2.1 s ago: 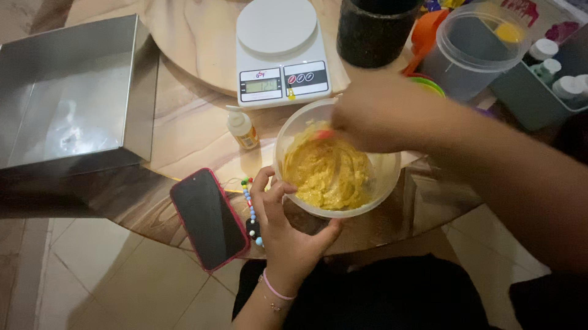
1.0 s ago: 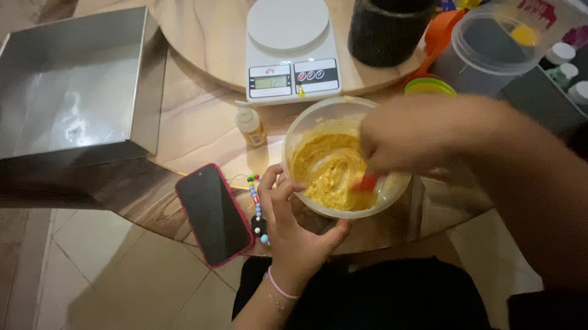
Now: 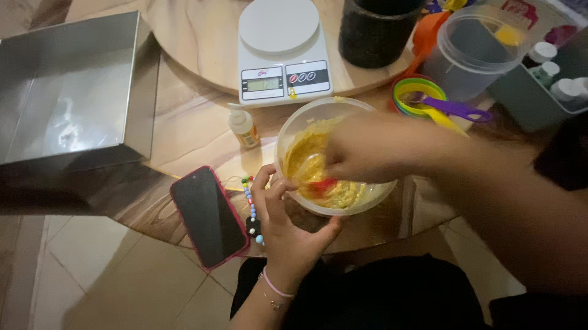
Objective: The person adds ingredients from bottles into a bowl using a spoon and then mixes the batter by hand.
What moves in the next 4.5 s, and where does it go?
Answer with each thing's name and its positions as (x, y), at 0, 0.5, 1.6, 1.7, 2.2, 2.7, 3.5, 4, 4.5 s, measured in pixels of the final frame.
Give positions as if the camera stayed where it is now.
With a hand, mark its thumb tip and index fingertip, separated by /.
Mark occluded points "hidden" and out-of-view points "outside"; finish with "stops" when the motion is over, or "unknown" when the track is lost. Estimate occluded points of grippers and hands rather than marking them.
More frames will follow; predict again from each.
clear plastic mixing bowl: (338, 158) (341, 160) (340, 158) (339, 159) (319, 148) (320, 148) (329, 150) (331, 154) (332, 154)
red measuring spoon: (323, 185) (357, 160) (346, 138) (321, 189) (354, 130) (331, 120) (317, 179) (321, 146) (356, 125)
left hand: (339, 217)/(296, 186) (338, 217)/(297, 188) (340, 217)/(299, 187) (338, 217)/(298, 189) (336, 206)/(296, 202) (336, 204)/(304, 208) (337, 211)/(309, 209) (337, 215)/(312, 213) (338, 215)/(314, 213)
right hand: (342, 165)/(353, 170) (351, 150)/(367, 150) (356, 142)/(365, 140) (331, 170)/(344, 166) (378, 158)/(373, 155) (345, 151)/(342, 151) (350, 190)/(327, 175) (362, 170)/(344, 151) (380, 163)/(372, 148)

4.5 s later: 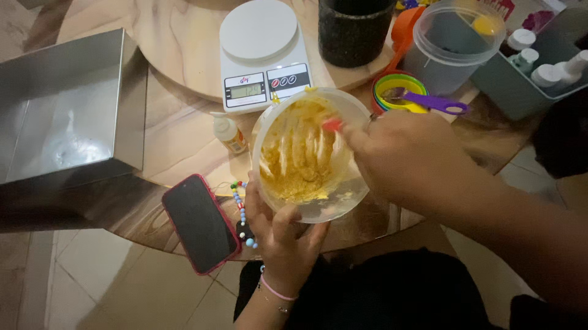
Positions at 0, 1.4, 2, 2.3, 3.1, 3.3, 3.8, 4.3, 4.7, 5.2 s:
clear plastic mixing bowl: (313, 155) (322, 154) (321, 152) (320, 155) (316, 152) (317, 153) (320, 151) (324, 151) stops
red measuring spoon: (334, 125) (321, 179) (308, 176) (329, 163) (328, 149) (300, 168) (305, 183) (318, 163) (291, 167) (309, 161)
right hand: (359, 161)/(351, 146) (346, 186)/(354, 185) (317, 179)/(334, 185) (333, 173)/(345, 176) (321, 157)/(349, 159) (308, 167)/(328, 171) (328, 182)/(334, 178) (321, 167)/(337, 169) (321, 174)/(319, 172) (315, 163)/(333, 162)

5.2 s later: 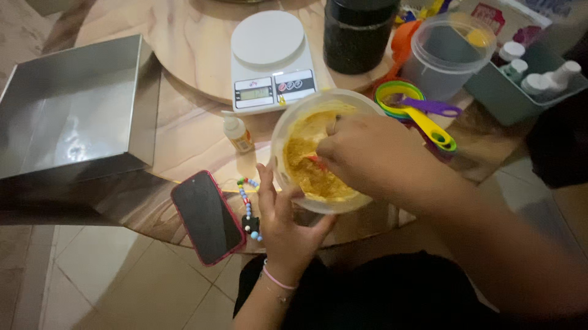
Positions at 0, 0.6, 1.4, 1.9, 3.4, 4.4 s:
red measuring spoon: (315, 160) (350, 159) stops
left hand: (336, 209)/(304, 199) (337, 215)/(280, 166) (149, 308)/(122, 259) (76, 237)/(91, 176) (186, 217)/(190, 154) (131, 199)/(156, 147)
right hand: (320, 160)/(337, 161) (431, 246)/(423, 240) (307, 267)/(288, 227) (220, 252)/(189, 177) (206, 235)/(182, 175) (188, 249)/(162, 187)

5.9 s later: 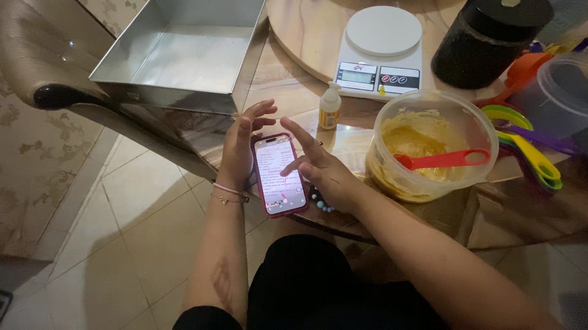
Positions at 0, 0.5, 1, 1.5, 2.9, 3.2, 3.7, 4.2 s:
right hand: (301, 166)/(286, 121) (305, 158)/(293, 115) (305, 154)/(293, 109) (304, 155)/(296, 112) (316, 138)/(312, 96) (308, 146)/(307, 102) (297, 159)/(292, 116) (300, 157)/(293, 113)

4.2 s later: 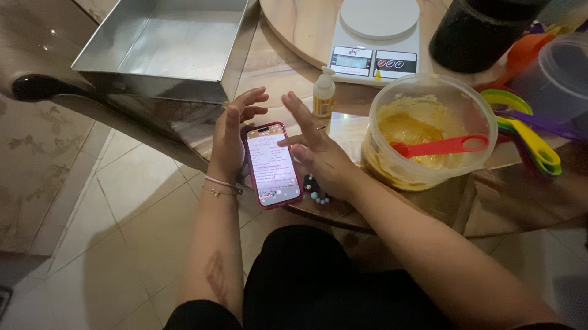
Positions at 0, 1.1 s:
right hand: (293, 146)/(285, 99) (301, 134)/(298, 91)

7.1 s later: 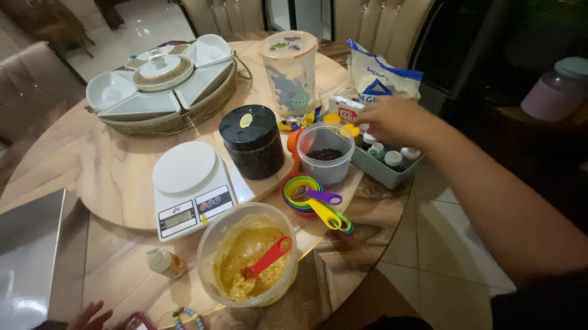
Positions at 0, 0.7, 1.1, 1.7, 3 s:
small jar with yellow lid and blue label: (349, 134) (359, 111) (353, 148) (254, 309) outside
right hand: (368, 130)/(356, 126) (370, 119)/(352, 99) (380, 157)/(342, 117) (270, 325)/(244, 274) outside

